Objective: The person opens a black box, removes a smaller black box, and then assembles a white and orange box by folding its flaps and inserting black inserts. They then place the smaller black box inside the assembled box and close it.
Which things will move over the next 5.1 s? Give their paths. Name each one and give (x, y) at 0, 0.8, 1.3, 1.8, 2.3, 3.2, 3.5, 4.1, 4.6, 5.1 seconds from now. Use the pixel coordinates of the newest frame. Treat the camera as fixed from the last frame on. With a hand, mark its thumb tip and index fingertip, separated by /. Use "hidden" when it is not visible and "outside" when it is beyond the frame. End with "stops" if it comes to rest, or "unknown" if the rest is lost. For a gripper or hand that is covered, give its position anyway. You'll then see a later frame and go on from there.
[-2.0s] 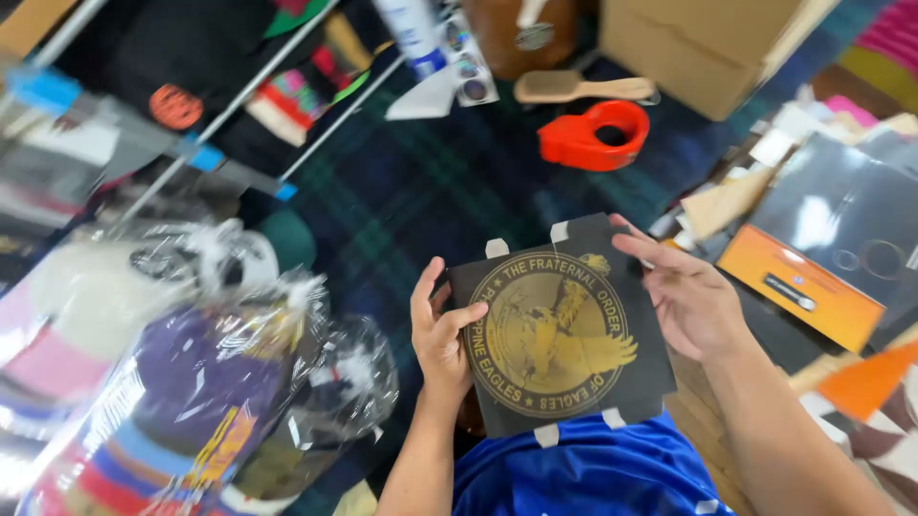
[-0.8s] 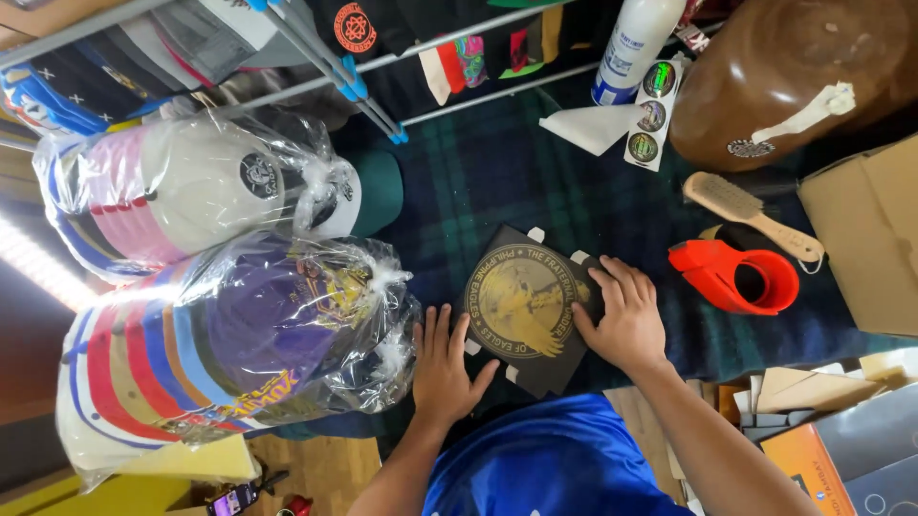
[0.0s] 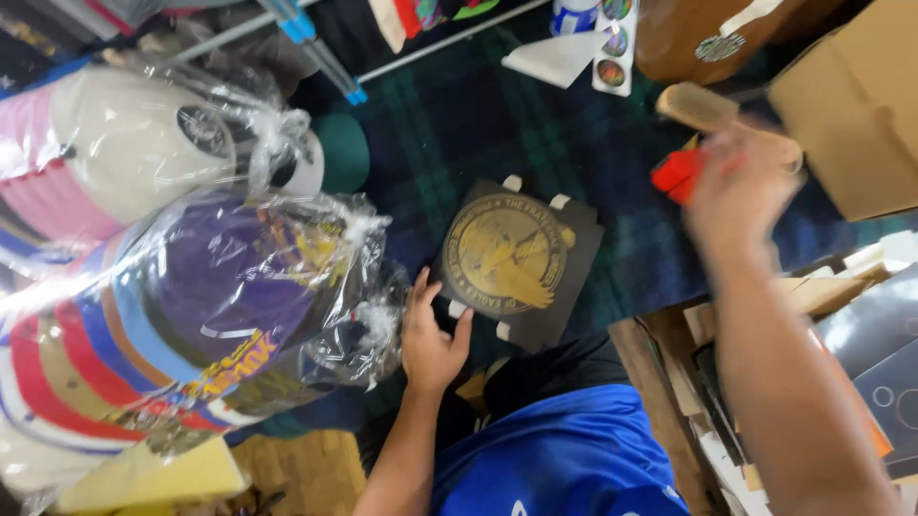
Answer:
black flat box with gold eagle emblem: (514, 262) (511, 265) (519, 260) (513, 268) (519, 253) (523, 262) (525, 262) (542, 265) (515, 246) (529, 255)
wooden brush: (724, 120) (635, 224) (550, 300) (516, 178) (479, 268) (684, 234) (666, 215) (675, 227) stops
left hand: (468, 310)/(439, 285) (466, 313)/(433, 276) (471, 307)/(456, 288) (475, 313)/(465, 307) (464, 311)/(460, 306) (475, 315)/(461, 314) (487, 320)/(466, 259) (489, 307)/(485, 276) (453, 246)/(428, 241) (556, 319)/(512, 282)
right hand: (737, 149)/(714, 146) (661, 266)/(649, 264) (550, 314)/(556, 311) (532, 195)/(514, 177) (511, 266)/(513, 271) (708, 270)/(696, 236) (664, 263)/(657, 249) (579, 316)/(529, 283) (594, 283)/(598, 249) (591, 291)/(605, 257)

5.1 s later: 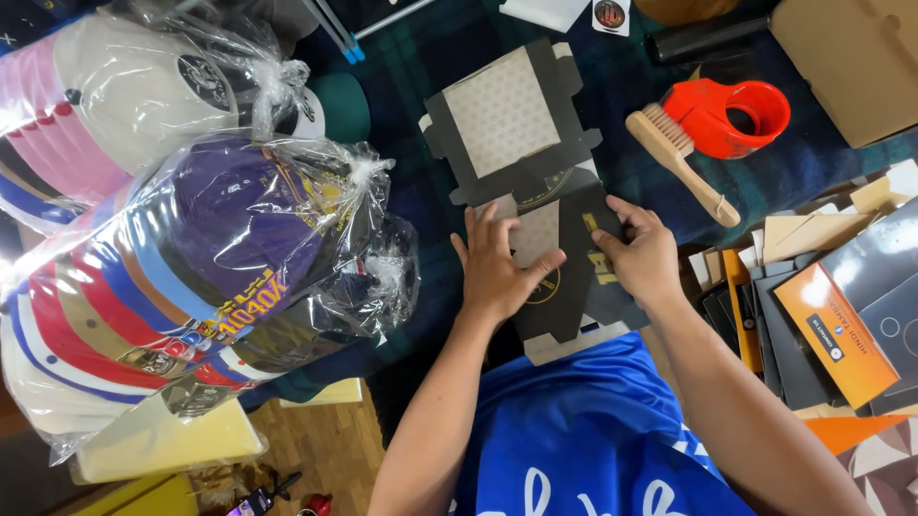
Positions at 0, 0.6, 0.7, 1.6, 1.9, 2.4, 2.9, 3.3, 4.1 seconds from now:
black flat box with gold eagle emblem: (534, 201) (524, 208) (524, 205) (529, 211) (534, 201) (536, 222) (534, 220) (531, 217) (528, 230)
left hand: (564, 253)/(518, 225) (452, 229)/(472, 202) (449, 236)/(468, 198) (461, 234)/(456, 211) (508, 218)/(503, 163) (496, 171)/(474, 182) (522, 171)/(507, 166) (512, 149)/(495, 168) (505, 147)/(490, 175)
right hand: (597, 234)/(610, 200) (539, 303)/(594, 217) (551, 307)/(581, 230) (576, 294)/(579, 257) (576, 294)/(580, 255) (583, 291)/(589, 251) (565, 238)/(580, 203) (542, 238)/(573, 151) (540, 186)/(557, 178)

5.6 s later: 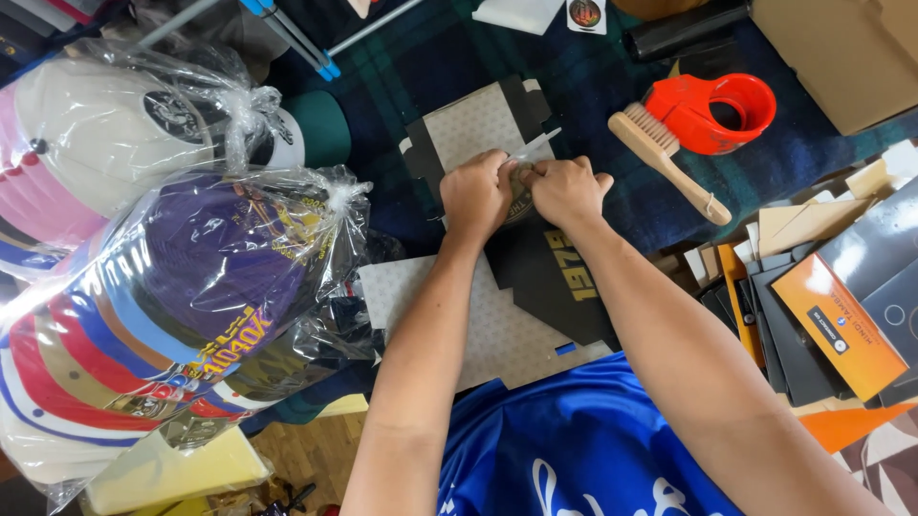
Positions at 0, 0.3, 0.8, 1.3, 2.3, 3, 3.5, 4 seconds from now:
black flat box with gold eagle emblem: (514, 251) (514, 252) (512, 245) (525, 248) (508, 244) (517, 247) (493, 243) (526, 228)
left hand: (515, 161)/(504, 171) (516, 161)/(503, 172) (486, 169)/(477, 154) (510, 196)/(493, 162) (466, 188)/(458, 158) (501, 215)/(490, 200) (447, 335)/(400, 292) (477, 342)/(498, 307)
right hand: (519, 172)/(532, 188) (520, 172)/(532, 186) (525, 174)/(537, 185) (605, 182)/(616, 173) (568, 293)/(574, 251) (565, 297)/(583, 249) (539, 355)/(568, 273) (651, 305)/(637, 269)

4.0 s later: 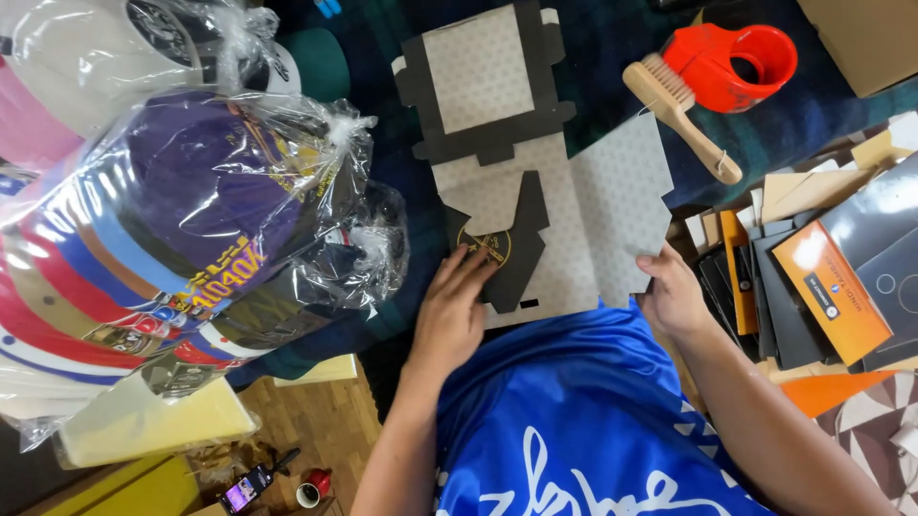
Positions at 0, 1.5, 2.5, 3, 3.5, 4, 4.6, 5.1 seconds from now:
black flat box with gold eagle emblem: (528, 186) (542, 221) outside (313, 421) hidden hidden hidden hidden
orange and black printed flat box: (853, 265) (853, 265) (853, 265) (853, 265) (853, 265) (853, 265) (881, 272) (751, 271)
left hand: (474, 300)/(497, 264) (499, 224)/(453, 192) outside (320, 445)/(311, 452) (340, 405)/(340, 396) (548, 331)/(549, 330) (627, 334)/(632, 334) (702, 388)/(666, 277)
right hand: (648, 271)/(636, 235) (562, 216)/(597, 195) (567, 217)/(560, 203) (580, 209)/(577, 197) (539, 231)/(535, 222) (839, 255)/(851, 253) (889, 287)/outside (810, 323)/(823, 296)

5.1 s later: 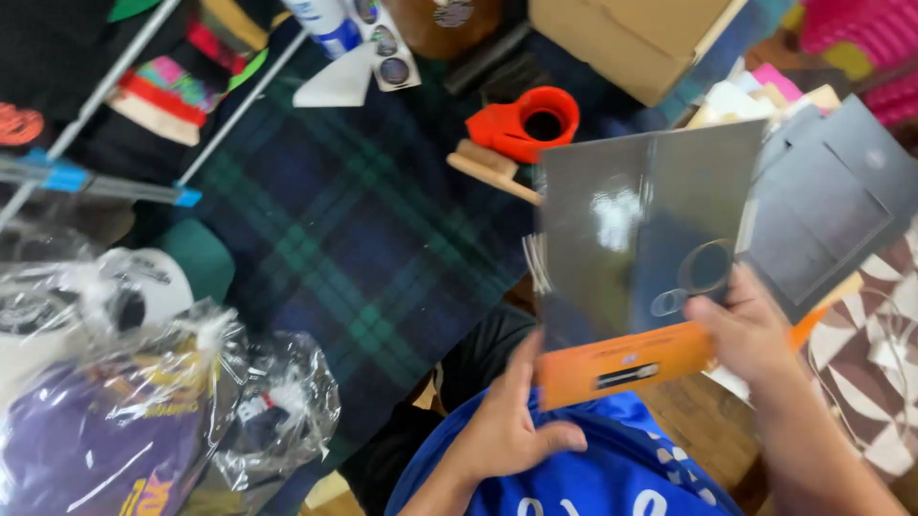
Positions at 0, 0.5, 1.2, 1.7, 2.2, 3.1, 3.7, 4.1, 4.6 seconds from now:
wooden brush: (498, 175) (492, 173) (387, 262) (500, 232) (447, 333) (383, 331) (549, 255) (436, 301) (445, 302)
orange and black printed flat box: (643, 265) (428, 287) (432, 283) (422, 287) (427, 285) (399, 296) (422, 274) (377, 233) (385, 242)
left hand: (583, 436)/(536, 327) (365, 343)/(329, 311) (413, 340)/(355, 312) (409, 343)/(355, 311) (407, 343)/(328, 316) (325, 375)/(296, 330) (361, 287)/(354, 273) (374, 290)/(361, 281) (373, 294)/(360, 281)
right hand: (693, 307)/(696, 276) (521, 203)/(511, 172) (420, 265)/(423, 263) (527, 252)/(523, 255) (475, 331)/(477, 337) (419, 333)/(405, 333) (579, 274)/(566, 242) (464, 305)/(454, 309) (476, 316)/(473, 322)

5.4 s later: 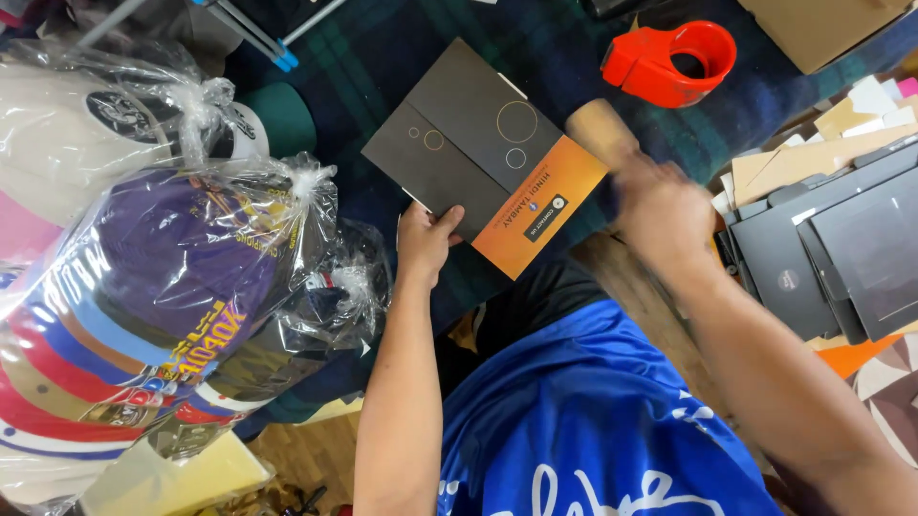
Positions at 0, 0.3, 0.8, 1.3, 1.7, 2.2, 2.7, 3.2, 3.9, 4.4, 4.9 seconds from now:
wooden brush: (617, 151) (766, 136) (592, 218) (436, 229) (478, 242) (542, 281) (559, 299) (748, 74) (737, 88) stops
orange and black printed flat box: (485, 158) (442, 110) (512, 214) (507, 207) (510, 208) (510, 209) (516, 209) (511, 212) (509, 210) (473, 198) (492, 187)
left hand: (459, 208)/(446, 194) (442, 208)/(440, 211) (479, 302)/(478, 269) (497, 290)/(470, 268) (463, 291)/(429, 266) (481, 271)/(456, 238) (494, 279)/(459, 242) (510, 287)/(458, 247) (464, 252)/(452, 245) (397, 162)/(374, 140) (431, 224)/(439, 213)
right hand: (627, 177)/(628, 170) (771, 176)/(787, 134) (602, 243)/(593, 242) (477, 236)/(481, 242) (508, 254)/(493, 240) (570, 297)/(569, 309) (590, 310)/(575, 305) (732, 126)/(731, 107) (576, 231)/(596, 159) (574, 251)/(556, 225) (533, 211)/(542, 164)

